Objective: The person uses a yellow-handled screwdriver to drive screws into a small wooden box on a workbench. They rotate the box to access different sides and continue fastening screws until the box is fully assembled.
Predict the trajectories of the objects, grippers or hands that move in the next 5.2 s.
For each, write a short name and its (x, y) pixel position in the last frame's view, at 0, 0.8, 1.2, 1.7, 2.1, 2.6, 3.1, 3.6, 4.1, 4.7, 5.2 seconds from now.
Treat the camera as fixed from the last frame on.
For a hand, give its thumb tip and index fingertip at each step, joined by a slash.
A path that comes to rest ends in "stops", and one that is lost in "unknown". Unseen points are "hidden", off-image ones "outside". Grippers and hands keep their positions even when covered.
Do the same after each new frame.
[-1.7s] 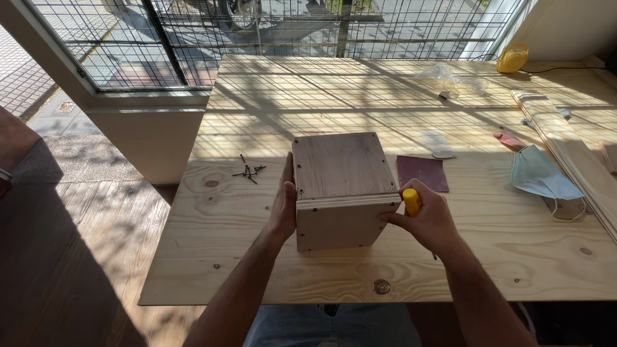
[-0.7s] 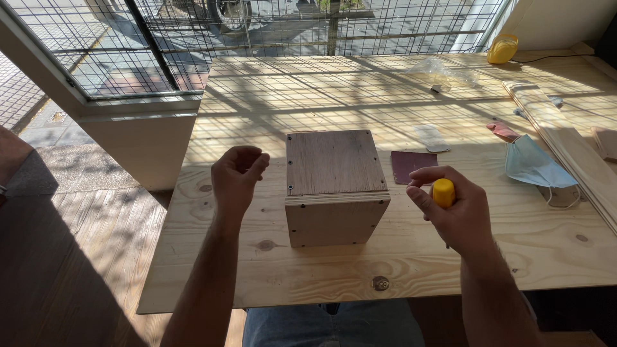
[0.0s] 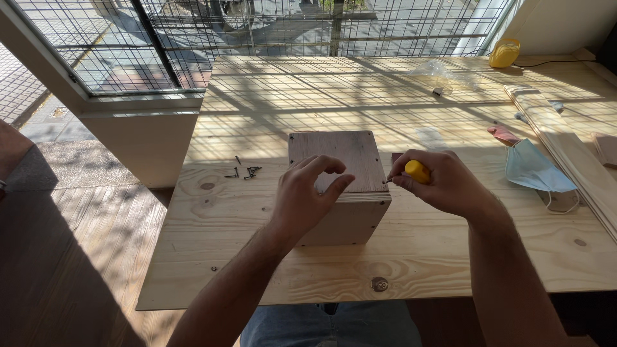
yellow-handled screwdriver: (417, 172) (393, 174) (403, 180) (404, 186) (403, 188) (400, 187) (415, 187) (410, 206) (442, 213) (423, 210) (392, 199)
black screw: (386, 181) hidden hidden (378, 181) (364, 189) (348, 199) (333, 208) stops
black screw: hidden hidden hidden hidden hidden hidden hidden hidden hidden (376, 200) (364, 202)
left hand: (351, 175)/(343, 167) (314, 190)/(293, 163) (305, 180)/(297, 154) (307, 161)/(313, 135) (306, 161)/(312, 137) (305, 161)/(311, 137) (287, 181)/(290, 166) (267, 163)/(262, 157) (253, 177)/(251, 171) (371, 207)/(370, 195) (358, 208)/(358, 197)
right hand: (393, 174)/(393, 170) (379, 182)/(386, 171) (382, 183)/(385, 176) (379, 187)/(375, 179) (375, 186)/(377, 181) (371, 184)/(378, 180) (392, 177)/(398, 156) (378, 221)/(392, 201) (403, 210)/(417, 192) (377, 203)/(380, 196) (379, 202)/(376, 196)

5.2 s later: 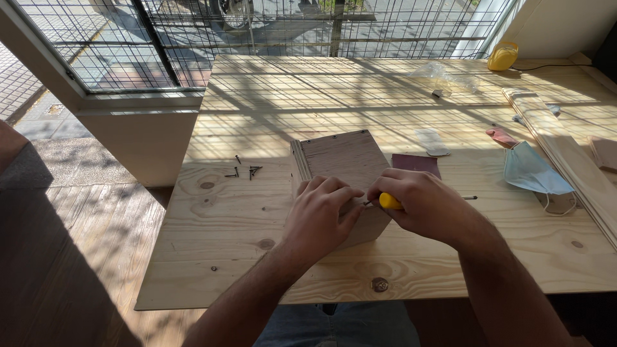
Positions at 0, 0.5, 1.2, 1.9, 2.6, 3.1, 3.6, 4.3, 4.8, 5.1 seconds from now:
yellow-handled screwdriver: (395, 200) (385, 197) (384, 201) (383, 202) (438, 198) (444, 192) (424, 194) stops
black screw: hidden hidden hidden (254, 156) (395, 191) (408, 191) hidden hidden hidden hidden
left hand: (361, 209)/(361, 198) (367, 208)/(358, 198) (250, 162)/(245, 158) (250, 161)/(250, 161) (386, 195)/(392, 189) (400, 199)/(399, 183) (403, 201)/(393, 192) (401, 207)/(391, 186) (403, 207)/(391, 184) (403, 205)/(390, 175)
right hand: (383, 203)/(379, 198) (365, 205)/(370, 195) (367, 205)/(373, 199) (364, 206)/(370, 199) (398, 193)/(397, 181) (415, 186)/(412, 178) (402, 191)/(409, 190) stops

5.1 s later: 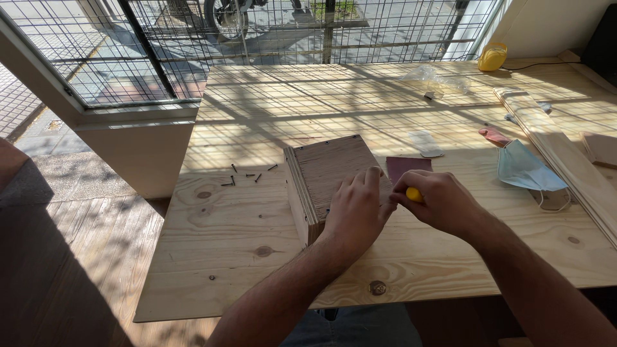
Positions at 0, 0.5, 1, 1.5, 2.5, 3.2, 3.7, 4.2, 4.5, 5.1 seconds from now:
yellow-handled screwdriver: (415, 195) (414, 195) (409, 202) (395, 206) (416, 143) (403, 142) (400, 147) (400, 149) (395, 150) (402, 151)
black screw: hidden (384, 203) hidden hidden (372, 202) hidden hidden (372, 204) stops
left hand: (394, 207)/(380, 178) (395, 205)/(380, 173) (387, 210)/(377, 165) (372, 215)/(365, 175) (377, 210)/(371, 202) (381, 203)/(379, 197) (379, 202)/(378, 194) (379, 190)/(385, 186) (379, 191)/(387, 190) (381, 195)/(385, 194)
right hand: (394, 197)/(398, 193) (389, 193)/(394, 194) (378, 196)/(379, 195) (366, 198)/(371, 200) (430, 99)/(437, 95) (396, 122)/(404, 100) (390, 132)/(386, 95) (403, 139)/(387, 90) (415, 131)/(384, 88) (388, 140)/(389, 110)

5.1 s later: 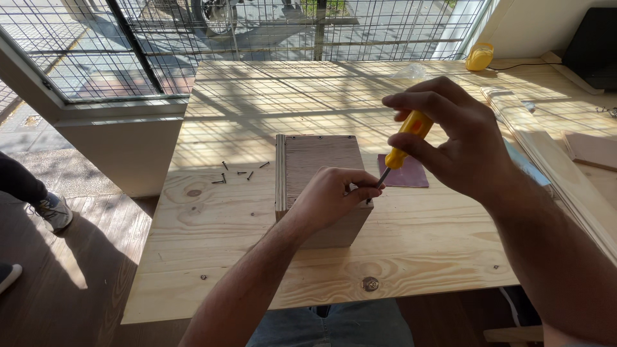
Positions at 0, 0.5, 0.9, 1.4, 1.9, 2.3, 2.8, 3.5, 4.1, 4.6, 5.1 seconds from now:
yellow-handled screwdriver: (402, 147) (408, 148) (403, 146) (401, 153) (402, 153) (403, 152) (403, 152) (408, 157) (423, 134) (358, 146) (353, 142)
left hand: (378, 191)/(381, 191) (381, 198)/(382, 193) (378, 195)/(382, 189) (376, 197)/(380, 193) (375, 195)/(379, 193) (377, 195)/(380, 194) (377, 195)/(380, 193) (384, 201)/(381, 192) (346, 174)/(352, 164) (324, 187)/(333, 183) (327, 192)/(334, 186)
right hand: (388, 136)/(390, 106) (391, 131)/(394, 100) (396, 131)/(391, 104) (385, 158)/(389, 127) (410, 149)/(382, 116) (389, 149)/(397, 124) (398, 146)/(394, 111) (396, 150)/(417, 130) (445, 94)/(449, 79) (357, 122)/(362, 101) (346, 115)/(349, 98)

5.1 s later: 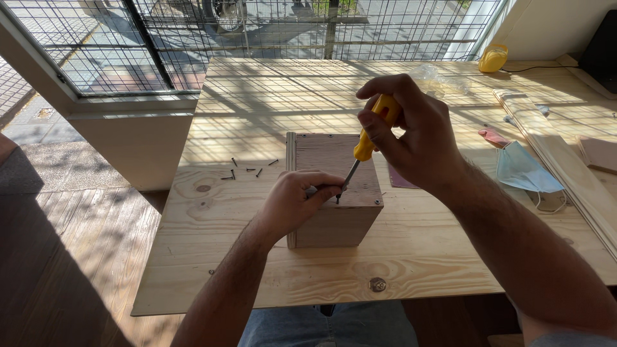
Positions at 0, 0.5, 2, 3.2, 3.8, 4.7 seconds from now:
yellow-handled screwdriver: (369, 140) (359, 135) (364, 145) (357, 145) (359, 146) (361, 150)
left hand: (338, 190)/(346, 184) (351, 192)/(351, 185) (348, 191)/(353, 188) (348, 190)/(351, 187) (347, 190)/(353, 190) (348, 198)/(353, 190)
right hand: (363, 113)/(366, 96) (345, 116)/(338, 86) (373, 129)/(345, 96) (369, 125)/(340, 75) (362, 123)/(345, 91) (345, 127)/(344, 107)

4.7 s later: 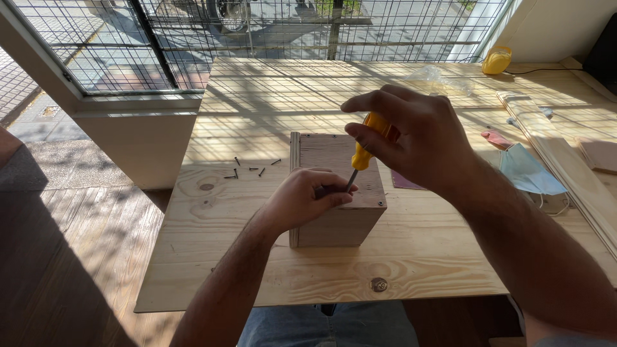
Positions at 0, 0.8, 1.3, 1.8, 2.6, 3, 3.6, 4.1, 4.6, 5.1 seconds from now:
yellow-handled screwdriver: (364, 151) (362, 149) (366, 152) (368, 150) (362, 148) (360, 153) (358, 148) (363, 150) (365, 143) (350, 137)
left hand: (351, 199)/(356, 191) (350, 197)/(354, 194) (350, 194)/(356, 190) (348, 193)/(357, 187) (348, 193)/(358, 190) (349, 196)/(357, 194) (347, 193)/(359, 194) (350, 193)/(359, 192) (317, 159)/(331, 157) (347, 211)/(327, 190)
right hand: (349, 128)/(347, 109) (364, 137)/(337, 102) (351, 144)/(353, 110) (360, 139)/(351, 109) (361, 129)/(349, 111) (354, 147)/(348, 118) (358, 139)/(345, 113) (342, 147)/(366, 116) (355, 137)/(362, 103) (344, 126)/(354, 86)

